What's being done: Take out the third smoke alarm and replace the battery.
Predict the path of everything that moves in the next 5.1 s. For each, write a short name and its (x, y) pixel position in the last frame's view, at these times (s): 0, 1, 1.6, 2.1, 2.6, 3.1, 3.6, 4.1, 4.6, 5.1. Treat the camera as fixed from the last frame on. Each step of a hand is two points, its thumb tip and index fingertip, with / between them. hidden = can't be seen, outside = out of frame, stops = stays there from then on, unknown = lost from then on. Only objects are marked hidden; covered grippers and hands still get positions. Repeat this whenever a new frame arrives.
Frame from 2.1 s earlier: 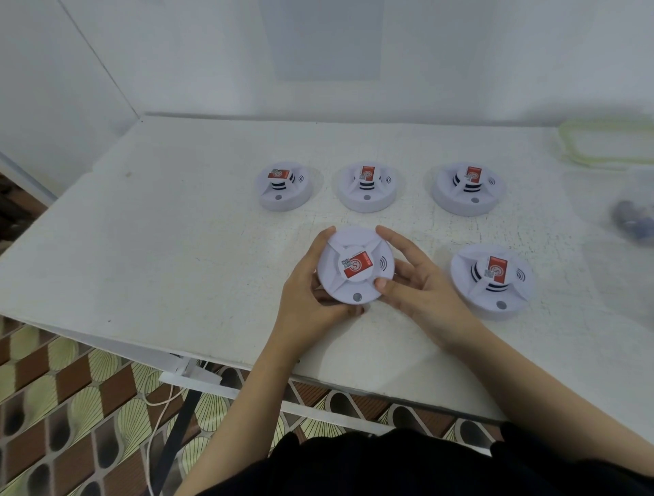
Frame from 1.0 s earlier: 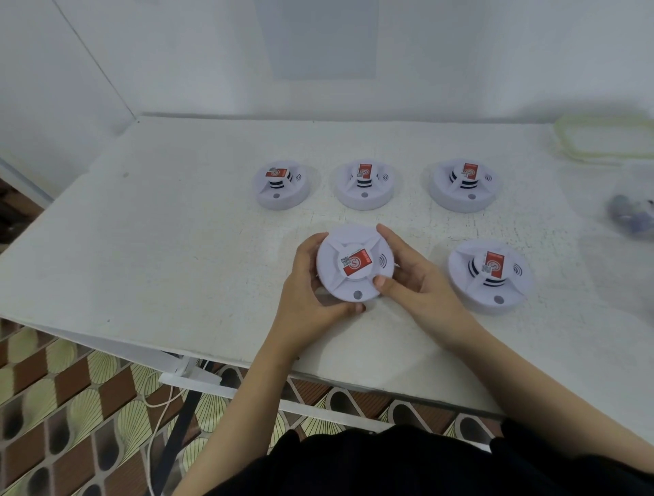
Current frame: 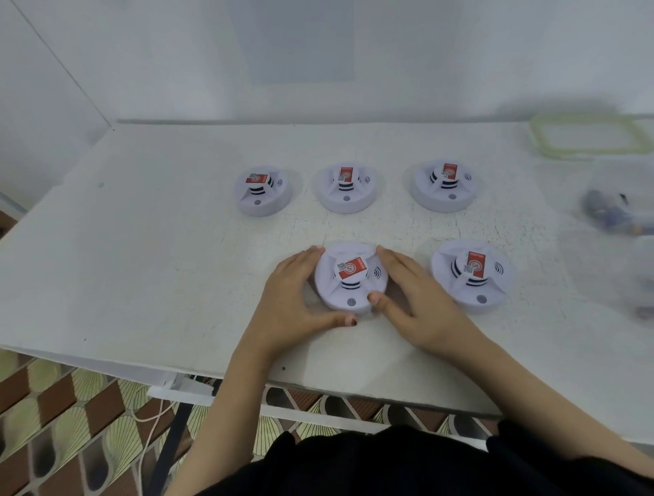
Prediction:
white round smoke alarm: (445, 184) (444, 170) (504, 215) (586, 274) (602, 309) (589, 319) (559, 360) (550, 367) (551, 368) (529, 364)
white plastic mounting plate: hidden hidden (498, 209) (586, 269) (599, 304) (587, 314) (558, 355) (551, 361) (551, 362) (563, 349)
left hand: (357, 310)/(337, 251) (328, 235)/(327, 204) (499, 270)/(459, 176) (564, 333)/(532, 221) (592, 370)/(582, 262) (607, 381)/(554, 265) (586, 417)/(549, 306) (576, 424)/(526, 319) (588, 427)/(545, 319) (555, 424)/(514, 323)
right hand: (368, 291)/(374, 244) (439, 180)/(457, 128) (544, 215)/(541, 151) (607, 318)/(584, 231) (636, 354)/(595, 275) (628, 354)/(601, 277) (599, 401)/(552, 335) (600, 404)/(537, 331) (611, 404)/(553, 338) (622, 393)/(567, 327)

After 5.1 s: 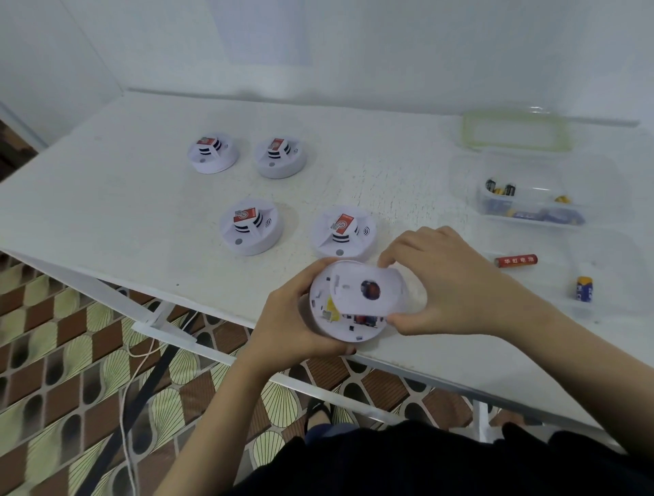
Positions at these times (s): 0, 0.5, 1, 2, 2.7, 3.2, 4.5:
white round smoke alarm: (348, 302) (319, 276) (395, 246) (454, 231) (458, 207) (474, 206) (477, 209)
white plastic mounting plate: (369, 289) (394, 300) stops
dark blue and red AA battery: hidden (342, 274) (416, 248) (471, 241) (509, 216) hidden (499, 276)
dark blue and red AA battery: hidden (330, 274) (408, 246) (465, 235) (468, 211) (484, 210) (503, 215)
left hand: (351, 348)/(341, 267) (333, 328)/(303, 243) (406, 301)/(373, 210) (455, 277)/(434, 190) (459, 259)/(434, 173) (474, 259)/(452, 171) (478, 261)/(456, 171)
right hand: (387, 321)/(381, 275) (401, 323)/(409, 290) (433, 252)/(418, 210) (481, 233)/(495, 216) (542, 195)/(550, 184) (518, 223)/(528, 169) (516, 221)/(504, 195)

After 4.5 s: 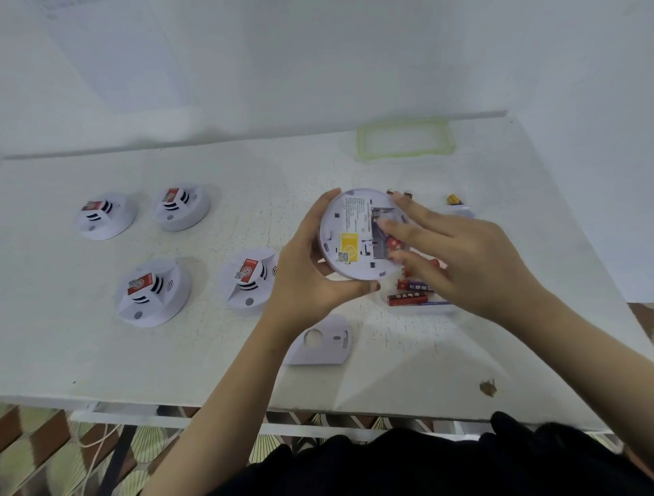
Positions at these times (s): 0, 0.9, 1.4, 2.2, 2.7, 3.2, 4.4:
white round smoke alarm: (364, 234) (347, 182) (350, 172) (359, 172) (357, 170) (359, 165) (339, 168)
dark blue and red AA battery: (388, 235) (466, 284) stops
black Eveready AA battery: hidden (406, 198) (405, 193) (382, 153) (382, 159) (385, 156) (361, 160)
left hand: (376, 286)/(337, 200) (364, 229)/(326, 156) (372, 207)/(326, 150) (375, 214)/(338, 142) (375, 217)/(333, 145) (379, 210)/(333, 142) (362, 203)/(318, 146)
right hand: (393, 244)/(382, 217) (409, 183)/(404, 169) (402, 202)/(399, 184) (379, 148)/(374, 135) (381, 149)/(376, 145) (392, 143)/(379, 141) (387, 206)/(395, 200)

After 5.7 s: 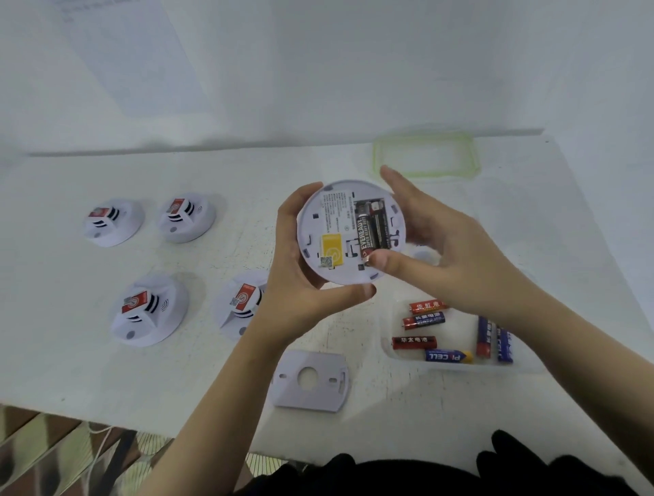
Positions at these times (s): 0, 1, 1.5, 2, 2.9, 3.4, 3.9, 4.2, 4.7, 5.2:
white round smoke alarm: (350, 231) (266, 325) (200, 383) (193, 420) (190, 422) (191, 425) (194, 420) (190, 421) (173, 426) (203, 414)
white plastic mounting plate: (310, 379) (310, 379) (309, 387) (244, 401) (205, 412) (201, 418) (210, 408) (208, 409) (213, 410) hidden
black Eveready AA battery: (379, 224) (294, 321) (228, 380) (212, 444) hidden hidden hidden hidden hidden hidden
black Eveready AA battery: (365, 231) (280, 323) (214, 380) (201, 441) hidden hidden hidden hidden hidden hidden
left hand: (370, 288)/(322, 198) (288, 385)/(254, 278) (212, 447)/(198, 333) (205, 483)/(194, 369) (196, 484)/(196, 369) (209, 465)/(187, 384) (206, 472)/(193, 375) (196, 482)/(172, 390) (221, 469)/(167, 367) (206, 487)/(191, 364)
right hand: (366, 259)/(379, 170) (278, 344)/(288, 267) (289, 421)/(303, 354) (212, 450)/(244, 374) (192, 450)/(181, 385) (170, 470)/(187, 389) (165, 462)/(216, 387) (182, 442)/(226, 379) (126, 475)/(199, 346) (227, 424)/(222, 358)

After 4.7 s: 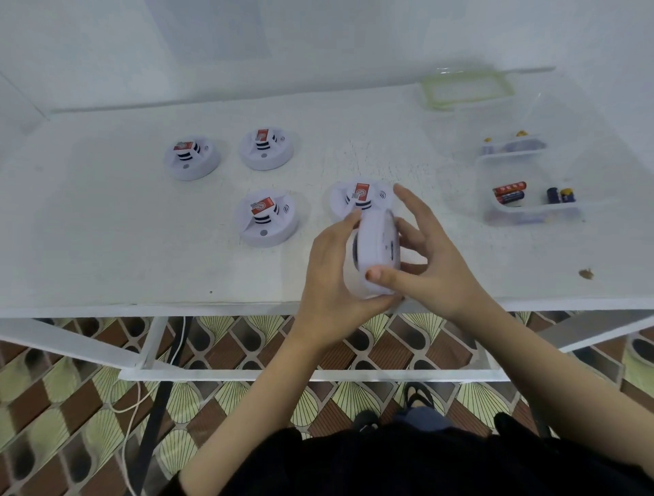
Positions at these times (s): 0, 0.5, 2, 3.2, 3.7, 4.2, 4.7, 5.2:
white round smoke alarm: (374, 252) (386, 249) (384, 253) (380, 262) stops
left hand: (401, 291)/(359, 212) (403, 294)/(367, 216) (378, 297)/(363, 227) (385, 299)/(374, 223) stops
right hand: (368, 270)/(392, 186) (412, 248)/(394, 207) (389, 283)/(388, 219) (387, 295)/(378, 227) (387, 296)/(380, 228) (389, 296)/(379, 227) (390, 278)/(382, 223) (397, 278)/(383, 223)

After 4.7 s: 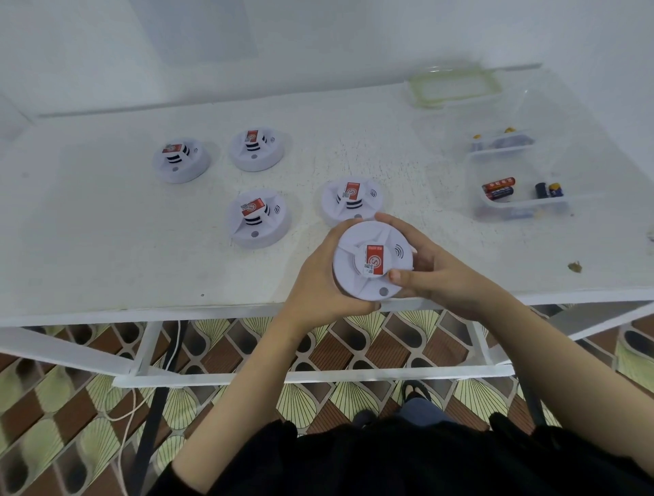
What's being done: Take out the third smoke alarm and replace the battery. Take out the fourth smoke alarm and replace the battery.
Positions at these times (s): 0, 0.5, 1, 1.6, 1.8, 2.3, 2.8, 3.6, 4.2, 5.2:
white round smoke alarm: (373, 260) (374, 260) (374, 261) (373, 260) (373, 260) (371, 259) (371, 259) (367, 255) (369, 137) (362, 121)
left hand: (379, 298)/(364, 222) (379, 296)/(365, 220) (380, 295)/(363, 219) (378, 295)/(361, 220) (376, 296)/(361, 219) (374, 298)/(360, 220) (373, 296)/(360, 221) (374, 302)/(352, 226) (367, 160)/(368, 117) (216, 180)/(217, 177)
right hand: (382, 275)/(373, 221) (389, 276)/(374, 221) (392, 280)/(373, 223) (397, 277)/(375, 222) (395, 277)/(375, 222) (393, 278)/(373, 223) (395, 276)/(372, 221) (381, 298)/(367, 221) (381, 158)/(373, 117) (271, 147)/(264, 114)

